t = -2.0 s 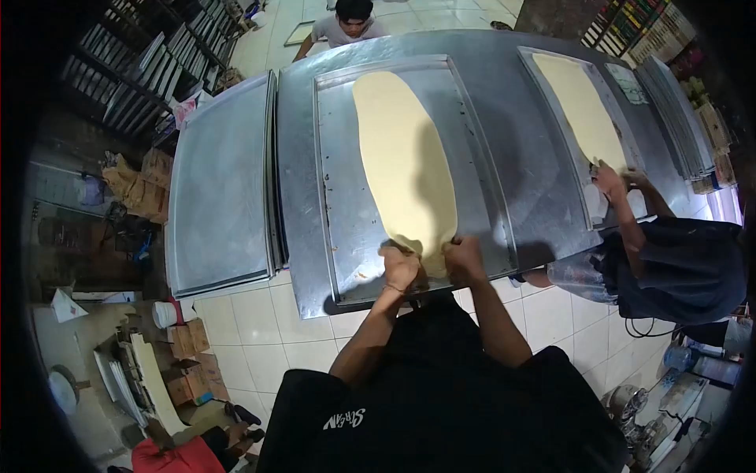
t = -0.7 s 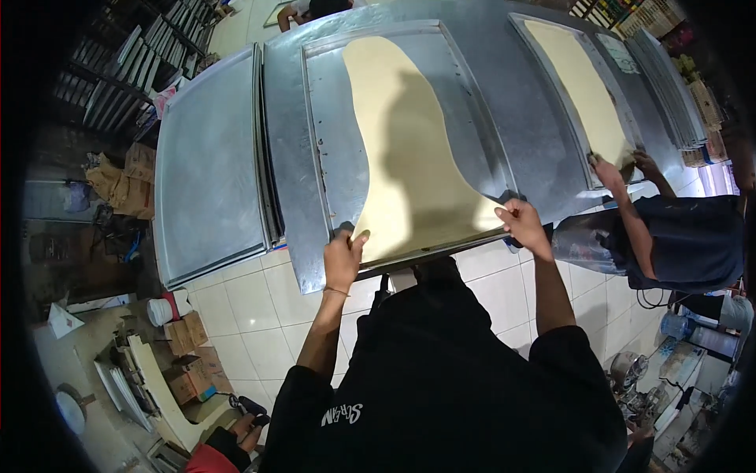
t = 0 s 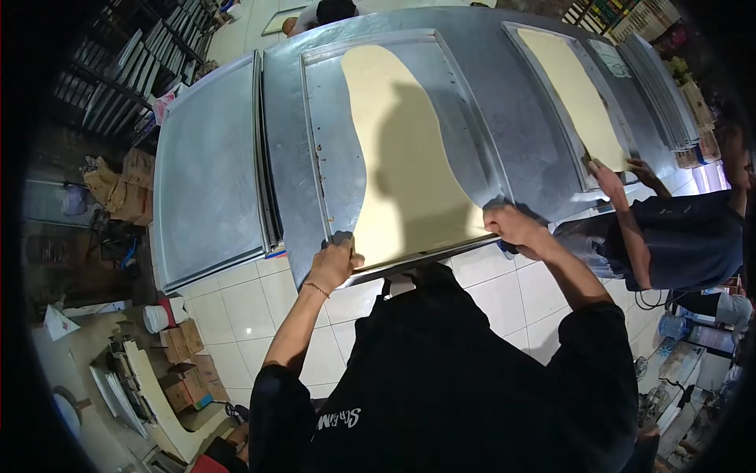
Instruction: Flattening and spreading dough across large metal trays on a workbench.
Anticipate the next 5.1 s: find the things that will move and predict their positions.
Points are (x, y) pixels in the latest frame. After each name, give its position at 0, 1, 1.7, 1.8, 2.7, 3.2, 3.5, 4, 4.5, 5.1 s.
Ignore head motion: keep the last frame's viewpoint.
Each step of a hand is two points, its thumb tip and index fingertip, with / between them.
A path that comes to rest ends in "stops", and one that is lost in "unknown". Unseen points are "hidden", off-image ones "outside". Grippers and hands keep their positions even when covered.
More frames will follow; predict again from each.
pale yellow dough sheet: (403, 156) (395, 149) (394, 150) (397, 152) (401, 151) (410, 140) (399, 145) (392, 140) (390, 124) (389, 125)
left hand: (360, 266)/(346, 256) (363, 203)/(352, 203) (314, 157)/(318, 168) (340, 162)/(331, 177) (361, 216)/(347, 221) (372, 100)/(357, 100) (359, 102)/(358, 103) (358, 77)/(341, 84) (327, 61)/(328, 59) (328, 62)/(326, 63)
right hand: (487, 229)/(492, 224) (402, 196)/(409, 200) (464, 127)/(461, 139) (461, 129)/(461, 141) (477, 199)/(484, 188) (427, 91)/(427, 86) (413, 89)/(419, 100) (382, 68)/(392, 68) (421, 37)/(421, 37) (411, 47)/(410, 45)

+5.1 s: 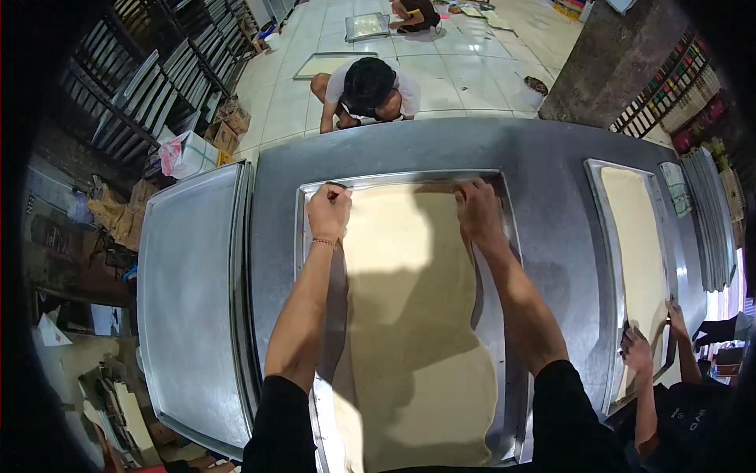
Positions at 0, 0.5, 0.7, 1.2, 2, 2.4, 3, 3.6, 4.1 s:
left hand: (343, 196)/(340, 194) (343, 198)/(342, 194) (341, 206)/(341, 203) (338, 194)/(338, 195) (341, 191)/(341, 194) (336, 216)/(333, 203) (338, 203)/(337, 210) (331, 186)/(327, 187) (327, 194)/(323, 186)
right hand: (462, 193)/(461, 186) (450, 196)/(457, 194) (456, 200)/(465, 202) (474, 183)/(476, 185) (406, 205)/(407, 198) (365, 200)/(363, 192) (478, 205)/(480, 212) (478, 179)/(484, 180) (475, 183)/(487, 172)

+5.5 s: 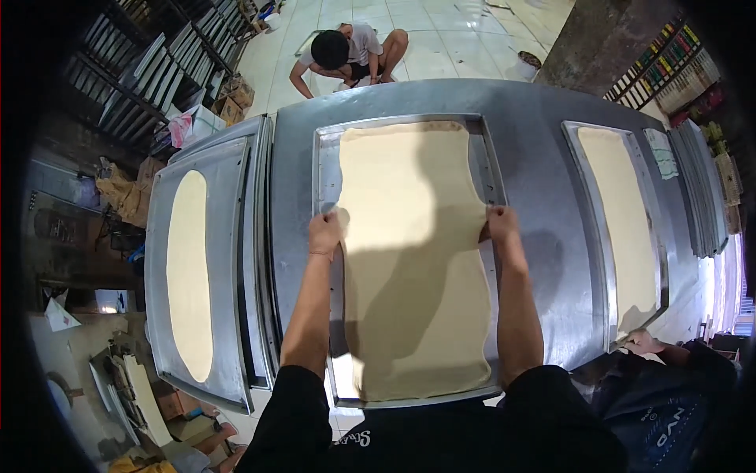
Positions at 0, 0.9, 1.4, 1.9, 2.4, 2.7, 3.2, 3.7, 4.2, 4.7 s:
large metal baking tray: (412, 251) (412, 251) (412, 251) (423, 256) (439, 252) (444, 280) (434, 292) stops
pale yellow dough sheet: (413, 255) (417, 259) (420, 261) (420, 272) (440, 261) (445, 285) (451, 291) (441, 295) stops
left hand: (338, 216)/(335, 222) (352, 276)/(344, 276) (362, 326)/(350, 330) (329, 314)/(320, 312) (432, 375)/(424, 376) (492, 302)/(493, 296) (544, 232)/(540, 227) (516, 223)/(516, 220) (470, 236)/(469, 229) (431, 227)/(433, 221)
right hand: (468, 222)/(469, 228) (483, 277)/(490, 276) (492, 320)/(492, 325) (500, 357)/(509, 349) (560, 303)/(562, 305) (577, 265)/(577, 255) (553, 254)/(560, 234) (533, 245)/(547, 222) (491, 253)/(500, 228) (445, 251)/(453, 219)

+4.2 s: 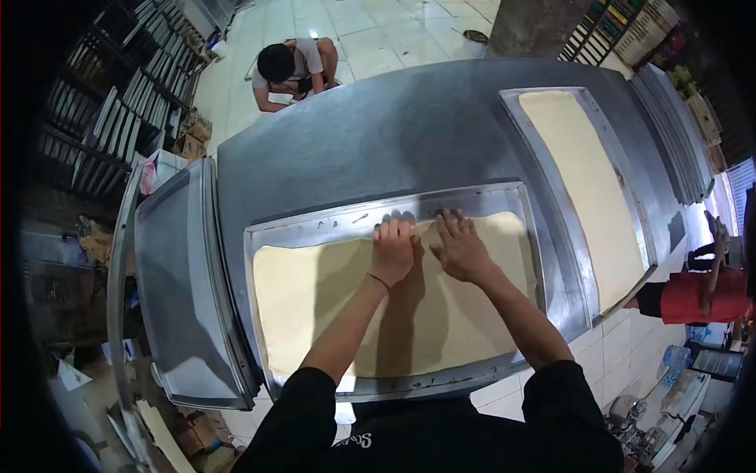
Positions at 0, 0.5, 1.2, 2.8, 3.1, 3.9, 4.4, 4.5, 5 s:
large metal baking tray: (395, 296) (395, 296) (395, 296) (384, 292) (383, 246) (406, 283) (408, 306) stops
pale yellow dough sheet: (395, 302) (389, 301) (386, 300) (380, 301) (382, 257) (406, 297) (413, 319) (413, 316) (420, 310)
left hand: (410, 234)/(409, 226) (366, 232)/(368, 227) (334, 242)/(336, 236) (261, 335)/(247, 322) (364, 371)/(357, 361) (283, 339)/(280, 328) (477, 252)/(481, 237) (491, 250)/(488, 238) (495, 236)/(493, 226)
right hand: (437, 247)/(443, 218) (385, 254)/(388, 220) (349, 264)/(349, 231) (494, 338)/(487, 340) (440, 262)/(446, 243) (455, 390)/(456, 388) (527, 265)/(529, 246) (523, 256)/(524, 238) (529, 234)/(525, 222)

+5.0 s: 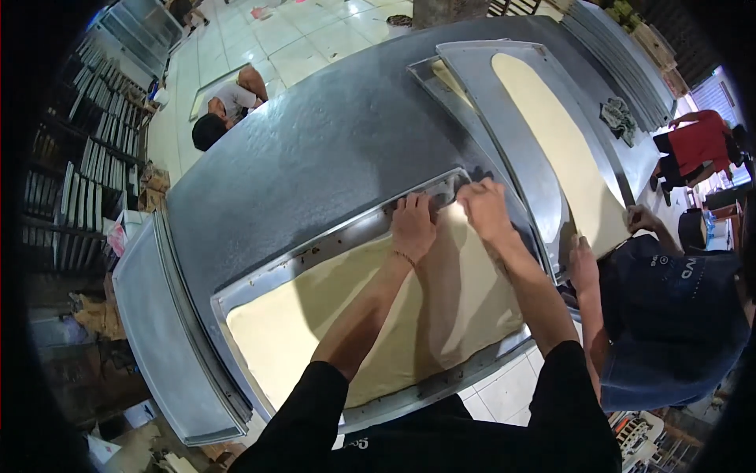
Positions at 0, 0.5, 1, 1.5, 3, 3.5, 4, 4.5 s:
pale yellow dough sheet: (376, 306) (374, 310) (368, 303) (366, 306) (367, 287) (364, 292) (359, 306) (360, 301)
left hand: (432, 214)/(427, 204) (426, 215)/(424, 207) (395, 221)/(392, 215) (365, 228)/(361, 215) (257, 365)/(254, 350) (250, 358)/(249, 343) (251, 350)/(249, 336) (303, 428)/(308, 424)
right hand: (470, 202)/(464, 191) (453, 218)/(458, 196) (430, 224)/(427, 199) (390, 232)/(388, 205) (242, 318)/(234, 298) (258, 356)/(249, 337) (283, 407)/(275, 392) (483, 360)/(482, 359)

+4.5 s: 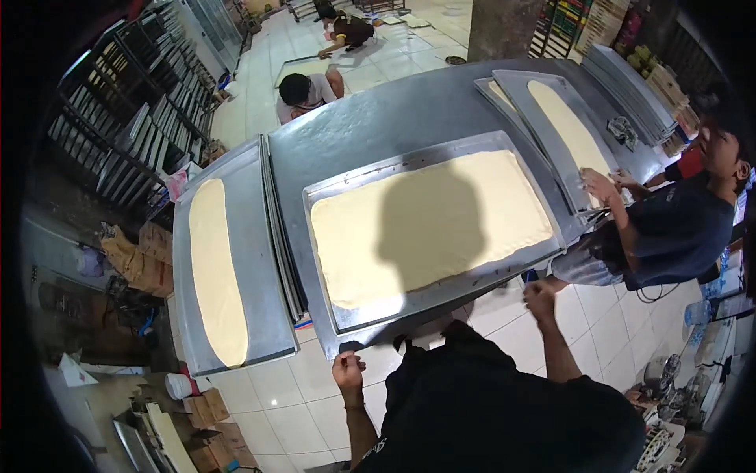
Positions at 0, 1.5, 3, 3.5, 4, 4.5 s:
large metal baking tray: (432, 229) (201, 387) (121, 233) (159, 153) (199, 101) (244, 98)
pale yellow dough sheet: (431, 228) (196, 387) (119, 230) (158, 150) (199, 99) (244, 97)
left hand: (349, 350)/(353, 350) outside (130, 254)/(132, 246) (156, 178)/(161, 174) (194, 162)/(200, 165) (200, 179)/(203, 186)
right hand: (528, 286)/(527, 288) (372, 323)/(348, 317) (138, 269)/(145, 260) (165, 165)/(173, 164) (218, 125)/(221, 126) (257, 135)/(258, 134)

